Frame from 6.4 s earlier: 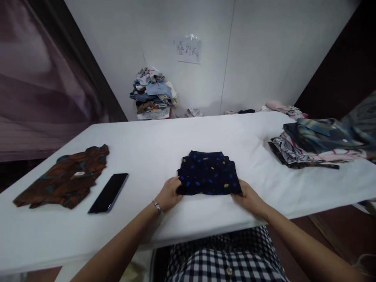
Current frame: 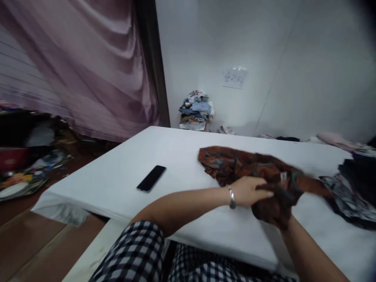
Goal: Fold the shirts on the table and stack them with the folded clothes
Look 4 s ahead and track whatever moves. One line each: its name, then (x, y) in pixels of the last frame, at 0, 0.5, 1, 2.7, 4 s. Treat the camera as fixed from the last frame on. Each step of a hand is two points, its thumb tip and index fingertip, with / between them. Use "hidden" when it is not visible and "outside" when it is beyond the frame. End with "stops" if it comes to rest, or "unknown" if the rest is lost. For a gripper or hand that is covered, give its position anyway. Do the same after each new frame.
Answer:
brown and blue patterned shirt: (258, 176) (262, 189) (237, 178) (223, 176) (252, 177)
left hand: (274, 194)/(273, 195) (257, 198)/(255, 179) (224, 168)/(225, 169) (187, 162)/(189, 163) (244, 200)/(236, 181)

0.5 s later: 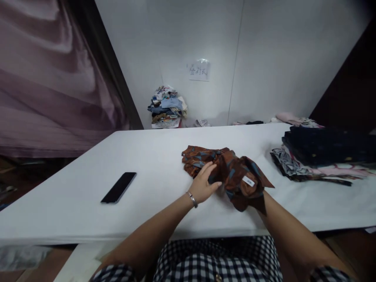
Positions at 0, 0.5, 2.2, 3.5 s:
brown and blue patterned shirt: (228, 172) (207, 168) (191, 169) (218, 164)
left hand: (219, 182)/(217, 165) (191, 161)/(193, 162) (150, 164)/(154, 164) (211, 187)/(205, 171)

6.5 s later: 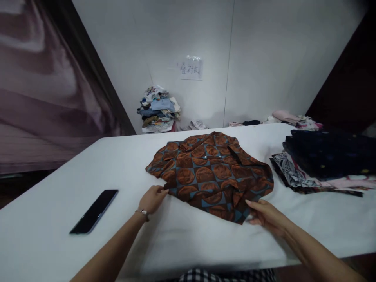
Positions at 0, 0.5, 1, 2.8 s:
left hand: (168, 190)/(165, 192) (170, 173)/(172, 170) (161, 199)/(159, 191) (151, 220)/(159, 208)
right hand: (244, 201)/(244, 204) (264, 192)/(259, 189) (300, 197)/(291, 191) (260, 160)/(260, 154)

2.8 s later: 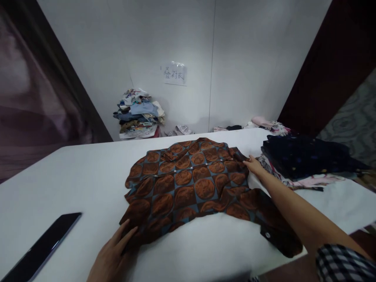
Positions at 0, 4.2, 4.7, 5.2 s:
brown and blue patterned shirt: (197, 184) (191, 178) (188, 180) (188, 179)
left hand: (127, 245)/(137, 228) (137, 208)/(137, 209) (131, 198)/(132, 199) (150, 182)/(151, 179)
right hand: (243, 164)/(243, 158) (239, 170)/(239, 170) (240, 167)/(239, 167) (227, 173)/(224, 165)

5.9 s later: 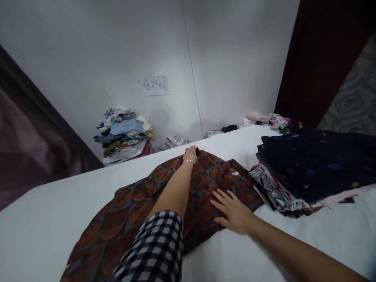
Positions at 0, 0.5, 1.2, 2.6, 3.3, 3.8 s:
brown and blue patterned shirt: (191, 200) (186, 196) (170, 221) (167, 213) (175, 208) (166, 225)
left hand: (195, 155)/(195, 146) (190, 141)/(190, 142) (143, 218)/(154, 215) (147, 260)/(150, 235) (153, 193)/(156, 190) (168, 195)/(171, 190)
right hand: (215, 222)/(210, 201) (216, 221)/(210, 195) (218, 207)/(217, 193) (210, 209)/(210, 192) (215, 211)/(214, 195) (198, 198)/(196, 189)

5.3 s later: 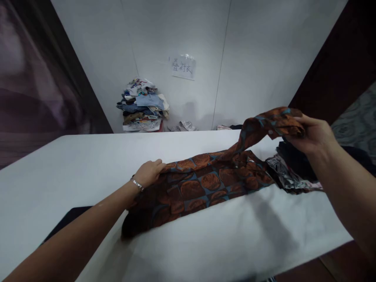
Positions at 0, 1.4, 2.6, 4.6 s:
brown and blue patterned shirt: (200, 184) (203, 184) (203, 182) (230, 177)
left hand: (160, 170)/(164, 170) (188, 184)/(176, 176) (152, 186)/(152, 185) unknown
right hand: (293, 120)/(288, 112) (220, 170)/(216, 166) (207, 183)/(207, 173) (211, 169)/(208, 161)

